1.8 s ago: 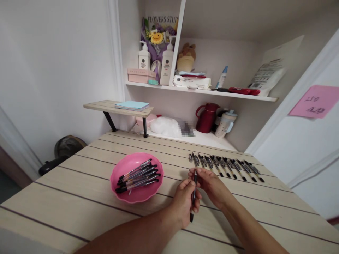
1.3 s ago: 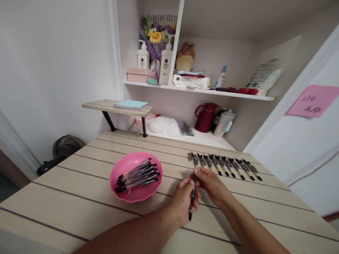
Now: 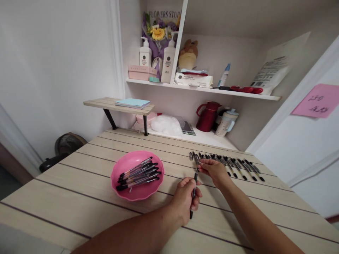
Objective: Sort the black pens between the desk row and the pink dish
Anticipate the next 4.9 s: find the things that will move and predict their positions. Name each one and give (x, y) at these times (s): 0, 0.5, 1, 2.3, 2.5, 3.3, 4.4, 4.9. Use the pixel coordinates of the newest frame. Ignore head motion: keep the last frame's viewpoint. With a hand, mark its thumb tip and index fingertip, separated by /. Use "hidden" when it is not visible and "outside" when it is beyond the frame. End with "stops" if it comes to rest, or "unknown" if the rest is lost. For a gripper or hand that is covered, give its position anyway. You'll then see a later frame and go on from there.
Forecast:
black pen with clear barrel: (193, 195) (194, 195) (194, 195) (189, 162) (190, 161) stops
left hand: (196, 180)/(197, 184) (195, 180)/(198, 185) (196, 181)/(198, 184) (184, 171)/(184, 169) (184, 171)/(186, 169) (185, 170)/(187, 170) (200, 178)/(198, 174) (164, 168)/(163, 155)
right hand: (198, 162)/(200, 163) (193, 163)/(192, 163) (193, 162)/(194, 163) (192, 169)/(191, 168) (191, 167)/(192, 165) (193, 165)/(193, 164) (213, 222)/(209, 225) (221, 242)/(214, 240)

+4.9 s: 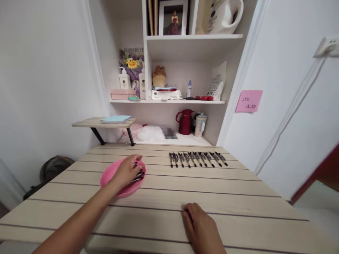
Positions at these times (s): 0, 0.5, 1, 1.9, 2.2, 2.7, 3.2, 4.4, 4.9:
black pen with clear barrel: hidden hidden hidden (174, 187) (175, 189) (175, 193) (176, 193) (177, 193) (187, 196)
clear pen cap with black clip: hidden hidden hidden (175, 166) (179, 167) (179, 172) (192, 158) (243, 174) (244, 175)
small silver pen tip: hidden hidden hidden hidden hidden hidden (183, 174) (185, 174) (194, 176)
left hand: (142, 167)/(142, 158) (124, 187)/(122, 173) (125, 176)/(124, 175) (181, 184)/(179, 184) (179, 178)/(181, 180) (181, 181)/(182, 184) (181, 183)/(183, 185) (184, 183)/(185, 184) (193, 185)/(195, 186)
right hand: (187, 213)/(184, 215) (186, 218)/(185, 220) (185, 219)/(185, 219) (176, 166)/(175, 173) (177, 166)/(174, 176) (181, 165)/(177, 172) (190, 159)/(190, 158) (241, 175)/(243, 177) (251, 176)/(254, 178)

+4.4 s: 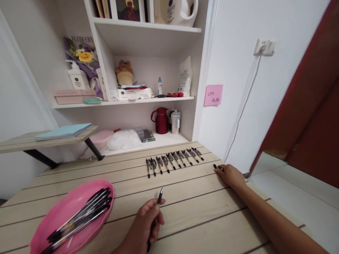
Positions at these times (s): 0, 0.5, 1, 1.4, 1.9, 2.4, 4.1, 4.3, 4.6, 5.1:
black pen with clear barrel: (154, 220) (165, 221) (185, 227) (183, 225) stops
small silver pen tip: (162, 190) (172, 190) (189, 194) (186, 192) (185, 194) (184, 193) (209, 177) (232, 176) (227, 175) (227, 175)
left hand: (161, 204)/(163, 201) (171, 205)/(174, 202) (189, 211)/(192, 209) (186, 210)/(190, 208) (188, 210)/(188, 209) (184, 207)/(187, 209) (184, 208)/(189, 208) stops
right hand: (216, 170)/(218, 170) (225, 169)/(226, 169) (219, 169)/(220, 169) (219, 168)/(222, 168) (183, 191)/(187, 201) (186, 190)/(182, 195) (210, 178)/(211, 176) (231, 178)/(230, 178) (229, 177)/(229, 178) (229, 176)/(229, 176)

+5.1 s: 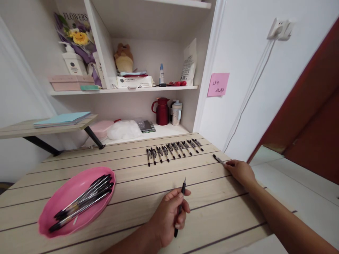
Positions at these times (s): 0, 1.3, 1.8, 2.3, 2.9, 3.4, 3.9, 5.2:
black pen with clear barrel: (180, 208) (220, 169) (222, 167) (222, 167) (219, 167) stops
black pen with clear barrel: hidden hidden hidden hidden hidden hidden (86, 179) (160, 190)
clear pen cap with black clip: hidden hidden hidden hidden hidden hidden (86, 178) (159, 170)
left hand: (184, 194)/(189, 194) (180, 192)/(184, 185) (181, 193)/(185, 187) (181, 193)/(185, 188) (190, 201)/(192, 196) (93, 192)/(95, 188) (89, 190)/(94, 186) (164, 180)/(165, 184)
right hand: (226, 165)/(227, 166) (227, 175)/(227, 177) (227, 171)/(229, 174) (226, 170)/(228, 173) (217, 176)/(218, 178) (207, 198)/(209, 199) (193, 195)/(195, 198) (161, 168)/(160, 174)

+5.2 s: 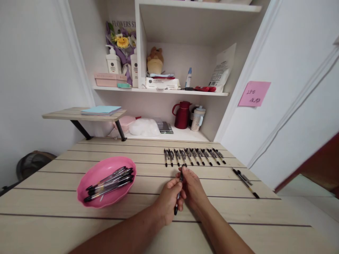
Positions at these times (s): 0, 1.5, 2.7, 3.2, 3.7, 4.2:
black pen with clear barrel: (179, 191) (182, 196) (183, 197) stops
clear pen cap with black clip: (183, 171) (238, 183) (231, 174) (232, 175) stops
left hand: (185, 182)/(184, 186) (188, 190)/(189, 182) (189, 190)/(190, 182) (189, 190)/(191, 184) (190, 191)/(190, 190) (190, 191)/(189, 191)
right hand: (183, 169)/(179, 175) (238, 187)/(238, 183) (234, 178)/(236, 181) (234, 177)/(236, 180) (192, 174)/(194, 183) unknown

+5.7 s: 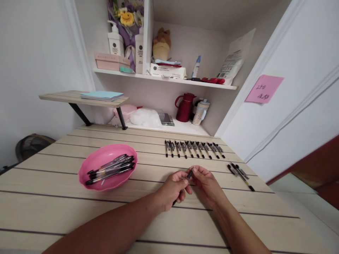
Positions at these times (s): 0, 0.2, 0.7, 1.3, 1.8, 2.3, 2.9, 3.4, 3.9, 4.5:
black pen with clear barrel: (182, 188) (183, 187) (183, 189) (184, 188) (184, 188) (184, 183) (227, 179) (238, 181) (237, 178) (236, 178)
small silver pen tip: (192, 169) (193, 168) (204, 161) (241, 180) hidden hidden hidden hidden hidden hidden
left hand: (189, 181)/(190, 180) (190, 181)/(190, 180) (190, 182)/(192, 181) (190, 182)/(192, 181) (191, 182)/(192, 181) (189, 177)/(186, 173) (188, 177)/(190, 171) (189, 179)/(192, 175) stops
right hand: (194, 170)/(191, 172) (195, 169)/(191, 170) (206, 164)/(205, 162) (243, 183)/(246, 189) (240, 179)/(244, 183) (198, 197)/(200, 206) (235, 190)/(233, 192) (245, 189)/(246, 195) (244, 187)/(245, 192) (244, 188)/(246, 192)

